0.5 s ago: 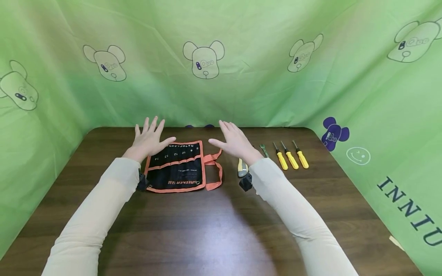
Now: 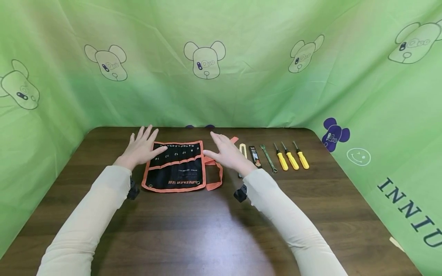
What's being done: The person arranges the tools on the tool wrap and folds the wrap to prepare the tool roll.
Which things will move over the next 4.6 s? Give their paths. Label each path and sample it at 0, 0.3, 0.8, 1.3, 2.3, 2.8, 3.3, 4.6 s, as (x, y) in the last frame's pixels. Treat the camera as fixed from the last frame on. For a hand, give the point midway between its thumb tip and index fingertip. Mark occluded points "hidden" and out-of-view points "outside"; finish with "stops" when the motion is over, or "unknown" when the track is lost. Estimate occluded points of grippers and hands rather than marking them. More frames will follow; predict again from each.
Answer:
black tool wrap with orange trim: (175, 166) (175, 166) (175, 166) (176, 167) (176, 167) (176, 166) (176, 169) (180, 174)
left hand: (173, 138) (171, 144) (170, 151) (168, 156) (167, 160) (165, 163) (166, 167) (166, 176)
right hand: (219, 141) (214, 148) (207, 163) (206, 178) (208, 181) (211, 178) (214, 175) (213, 170)

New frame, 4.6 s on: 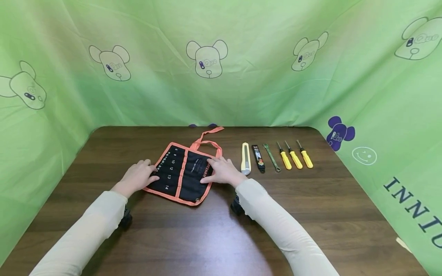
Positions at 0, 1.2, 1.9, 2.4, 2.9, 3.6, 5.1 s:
pale yellow utility knife: (246, 159) (246, 159) (246, 159) (246, 159) (246, 159) (243, 158) (225, 157)
left hand: (168, 175) (175, 177) stops
right hand: (215, 170) (219, 172) (220, 169) (237, 155) (251, 157) (254, 162) (247, 161)

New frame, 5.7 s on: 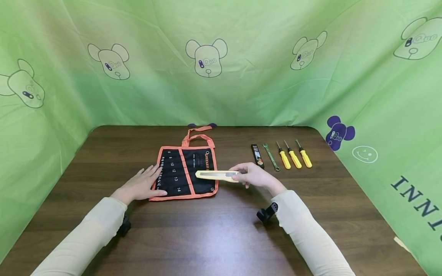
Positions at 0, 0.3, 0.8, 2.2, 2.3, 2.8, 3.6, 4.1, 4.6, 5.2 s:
pale yellow utility knife: (219, 176) (218, 180) (213, 184) (198, 188) stops
right hand: (242, 175) (241, 179) (236, 181) (216, 191) (217, 190) (215, 188) (212, 186) (230, 160) (255, 147) (269, 150)

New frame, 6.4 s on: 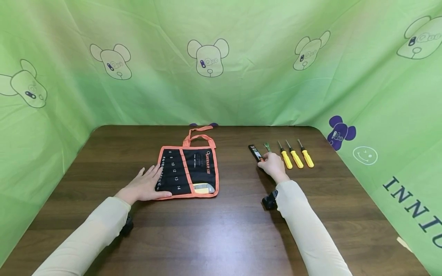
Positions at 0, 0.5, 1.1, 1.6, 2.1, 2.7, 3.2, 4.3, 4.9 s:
black blade case: (257, 155) (250, 153) (229, 158) (214, 171) (208, 176) (206, 178) (200, 178) (193, 178) (193, 178)
right hand: (273, 160) (268, 159) (249, 163) (234, 173) (228, 178) (226, 179) (219, 178) (202, 176) (204, 172)

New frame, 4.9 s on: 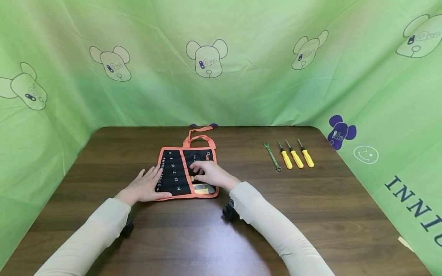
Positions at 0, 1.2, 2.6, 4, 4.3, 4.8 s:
metal combination wrench: (273, 156) hidden (271, 154) (267, 156) (267, 154) (263, 144)
right hand: (204, 172) (259, 137) (284, 160) (284, 164) (284, 161) (282, 152)

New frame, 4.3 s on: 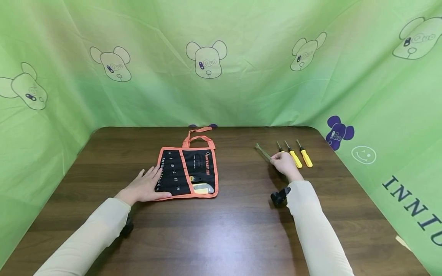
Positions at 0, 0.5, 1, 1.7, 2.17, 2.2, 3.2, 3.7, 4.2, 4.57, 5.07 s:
metal combination wrench: (266, 154) (262, 144) (255, 141) (235, 141) (220, 151) (220, 152) (204, 170) (198, 170) stops
right hand: (283, 161) (281, 152) (275, 147) (258, 145) (244, 153) (243, 154) (228, 169) (222, 169) (215, 170) (211, 170) (216, 172)

